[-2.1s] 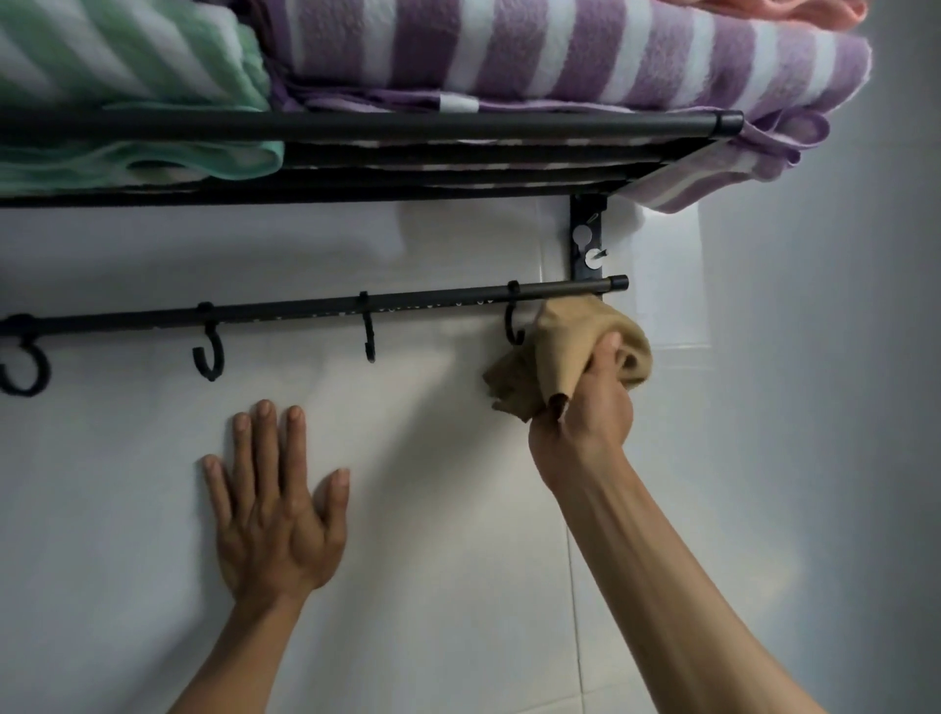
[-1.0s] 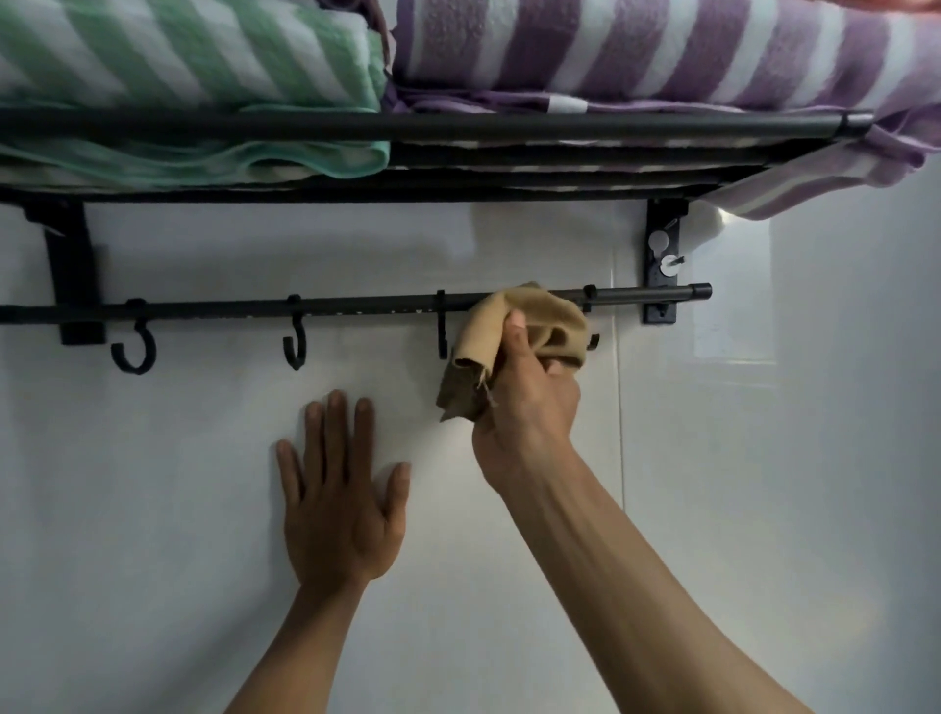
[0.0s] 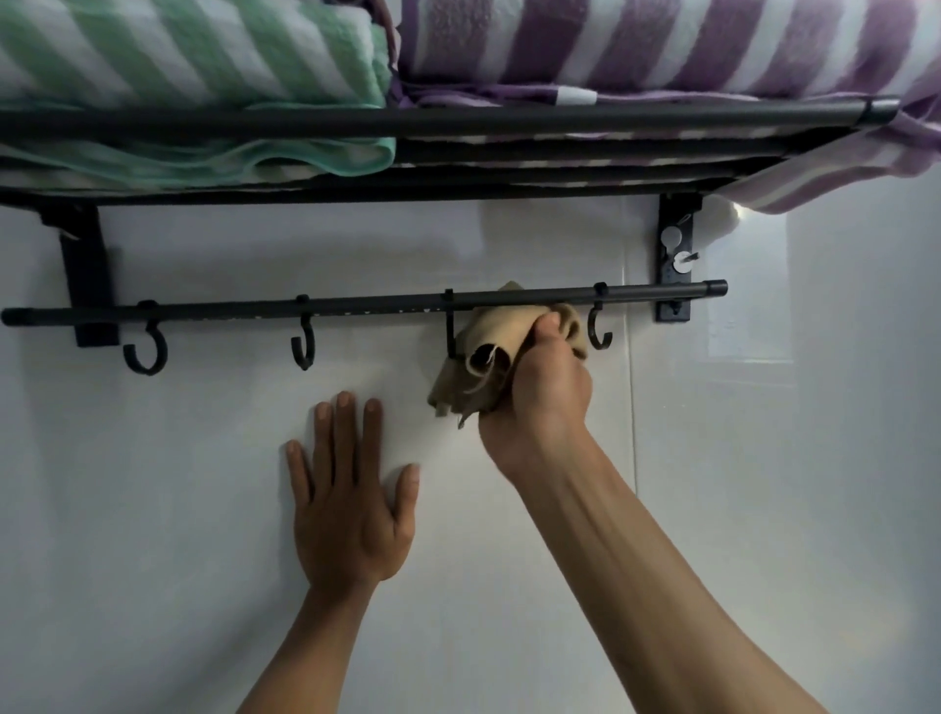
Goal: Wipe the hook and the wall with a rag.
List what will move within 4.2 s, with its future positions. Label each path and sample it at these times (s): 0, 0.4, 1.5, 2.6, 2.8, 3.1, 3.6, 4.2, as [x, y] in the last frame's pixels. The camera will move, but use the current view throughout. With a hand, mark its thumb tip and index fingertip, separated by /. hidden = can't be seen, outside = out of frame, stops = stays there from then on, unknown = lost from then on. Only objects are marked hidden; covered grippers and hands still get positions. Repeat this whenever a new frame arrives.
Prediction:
tan cleaning rag: [500, 350] [516, 335] [378, 348] [370, 339] [356, 332] [350, 334] [352, 355] [210, 372]
left hand: [403, 463]/[361, 405] [404, 463]/[360, 404] [400, 483]/[361, 410] [407, 499]/[373, 423] [409, 500]/[377, 431] [385, 480]/[361, 430] [174, 485]/[149, 424] [175, 489]/[147, 425]
right hand: [538, 315]/[512, 317] [546, 325]/[517, 316] [403, 326]/[374, 330] [385, 314]/[370, 324] [380, 303]/[364, 305] [368, 304]/[352, 305] [370, 325]/[358, 326] [234, 351]/[221, 342]

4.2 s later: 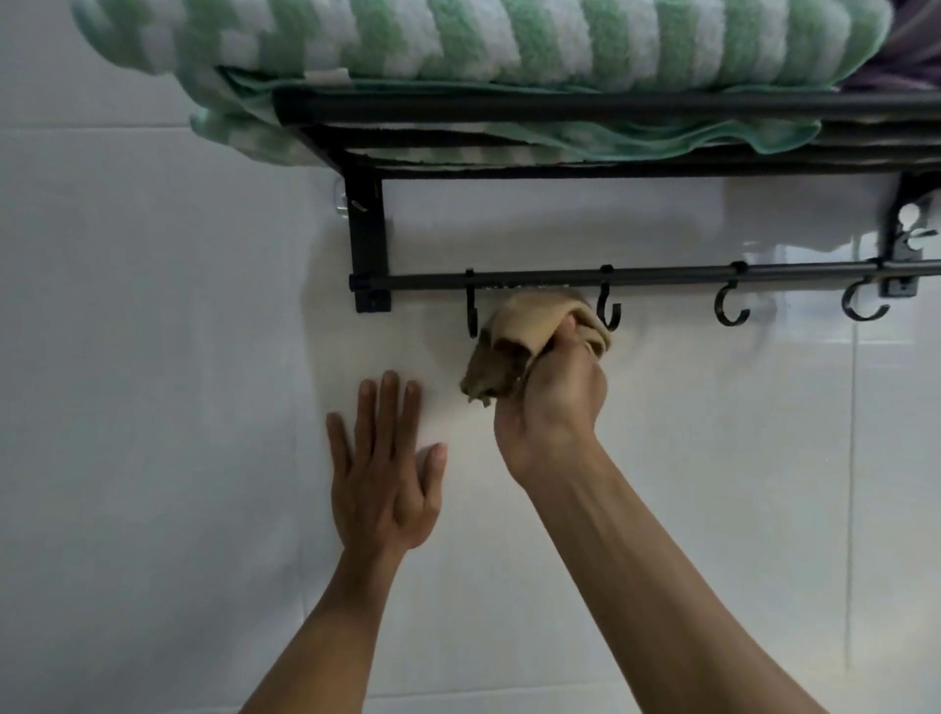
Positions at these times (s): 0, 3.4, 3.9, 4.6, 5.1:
tan cleaning rag: [526, 336] hidden hidden [720, 442] [833, 392]

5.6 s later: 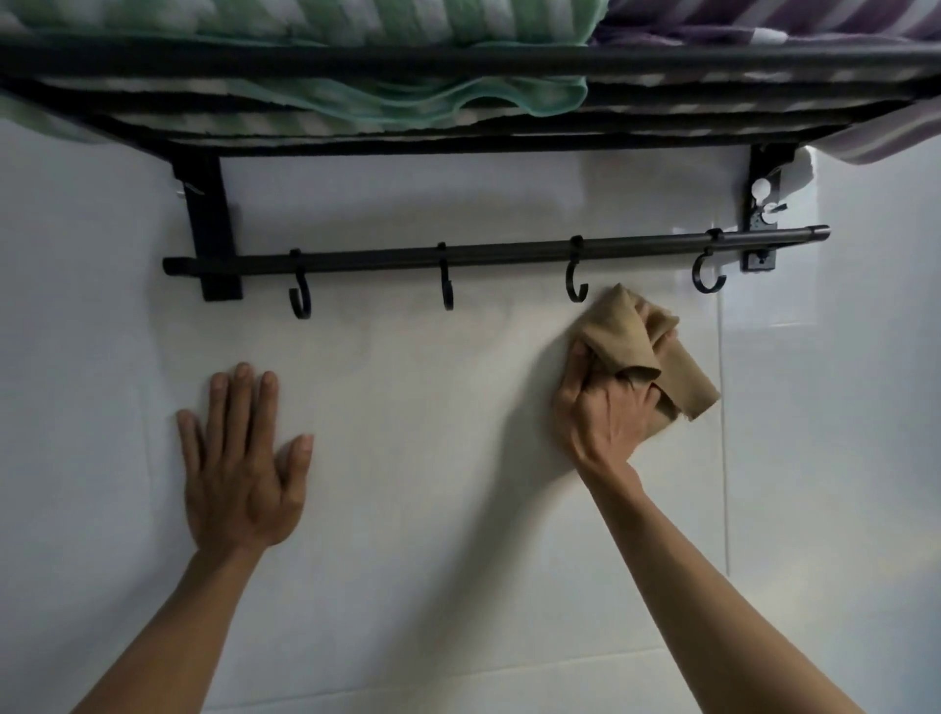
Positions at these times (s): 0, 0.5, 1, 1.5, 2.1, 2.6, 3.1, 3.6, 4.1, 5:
tan cleaning rag: [643, 353] [389, 346] [313, 405] [351, 495] [658, 436] [667, 554] [436, 565] [317, 648] [303, 684] outside
left hand: [298, 434]/[256, 376] [263, 431]/[227, 384] [240, 452]/[212, 407] [223, 485]/[203, 436] [249, 505]/[210, 456] [239, 566]/[211, 517] [224, 570]/[208, 522] [222, 575]/[213, 521] [288, 632]/[295, 679] [354, 564]/[368, 581]
right hand: [584, 341]/[656, 309] [325, 372]/[353, 304] [291, 442]/[287, 372] [356, 519]/[328, 465] [645, 467]/[669, 402] [638, 572]/[687, 520] [390, 614]/[426, 520] [313, 685]/[301, 618] [304, 705]/[289, 643] outside/[367, 627]

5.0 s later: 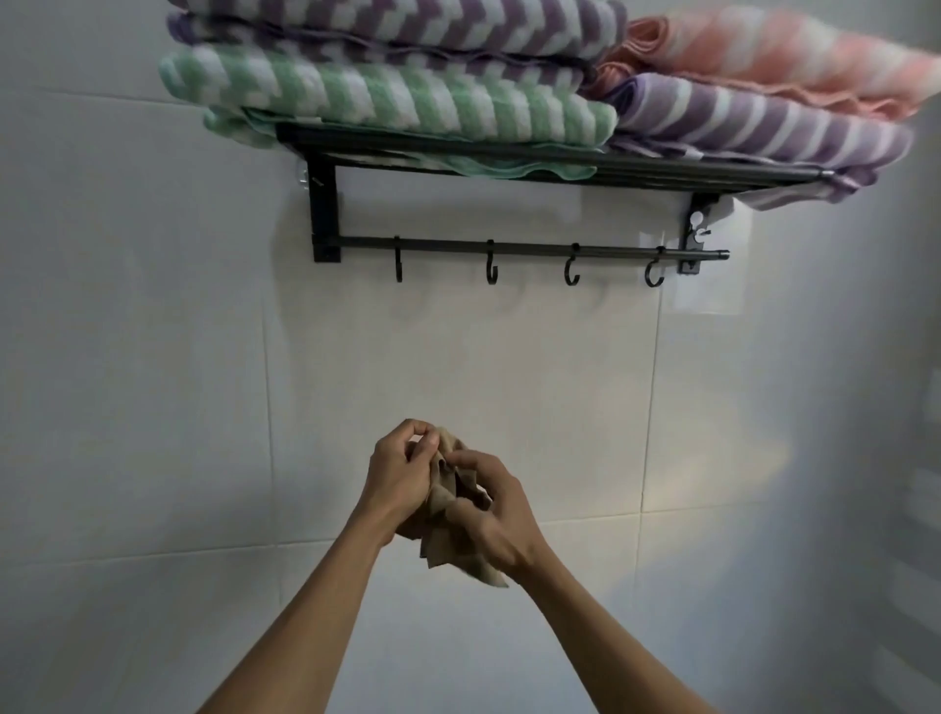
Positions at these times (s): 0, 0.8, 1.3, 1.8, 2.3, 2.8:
tan cleaning rag: [453, 508] outside outside outside outside outside
left hand: [432, 432]/[442, 441] [778, 622]/[779, 639] outside outside outside outside
right hand: [449, 501]/[445, 461] [835, 662]/[834, 668] outside outside outside outside

